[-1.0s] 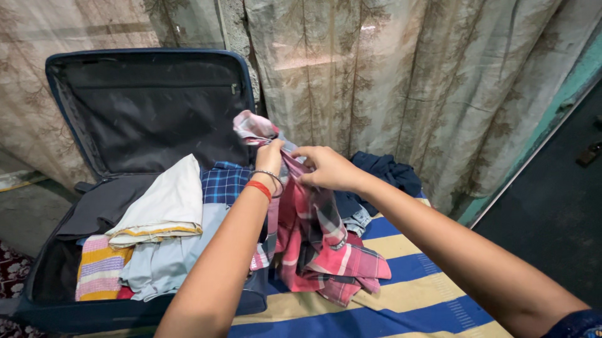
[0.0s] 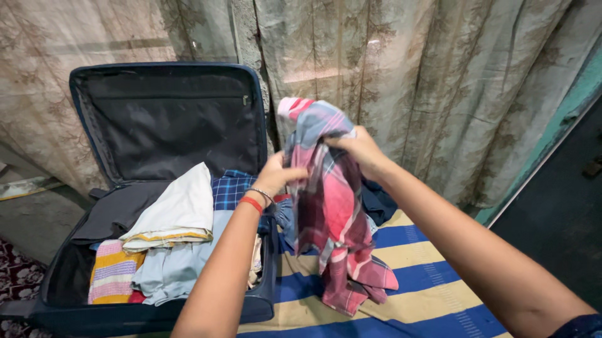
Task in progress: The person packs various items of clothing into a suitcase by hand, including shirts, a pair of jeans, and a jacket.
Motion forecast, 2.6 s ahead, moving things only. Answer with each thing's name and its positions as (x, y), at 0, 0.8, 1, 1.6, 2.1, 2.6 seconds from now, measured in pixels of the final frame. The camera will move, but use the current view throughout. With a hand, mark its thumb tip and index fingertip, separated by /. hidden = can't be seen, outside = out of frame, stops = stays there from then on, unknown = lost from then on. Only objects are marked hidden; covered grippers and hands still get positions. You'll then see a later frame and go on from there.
left hand: (304, 169)/(304, 160) (307, 189)/(311, 175) (304, 183)/(300, 160) (301, 169)/(283, 148) (292, 180)/(287, 172) (290, 163)/(285, 156)
right hand: (328, 140)/(323, 135) (333, 120)/(323, 115) (322, 124)/(311, 118) (339, 113)/(327, 115) (351, 120)/(341, 119) (345, 122)/(336, 122)

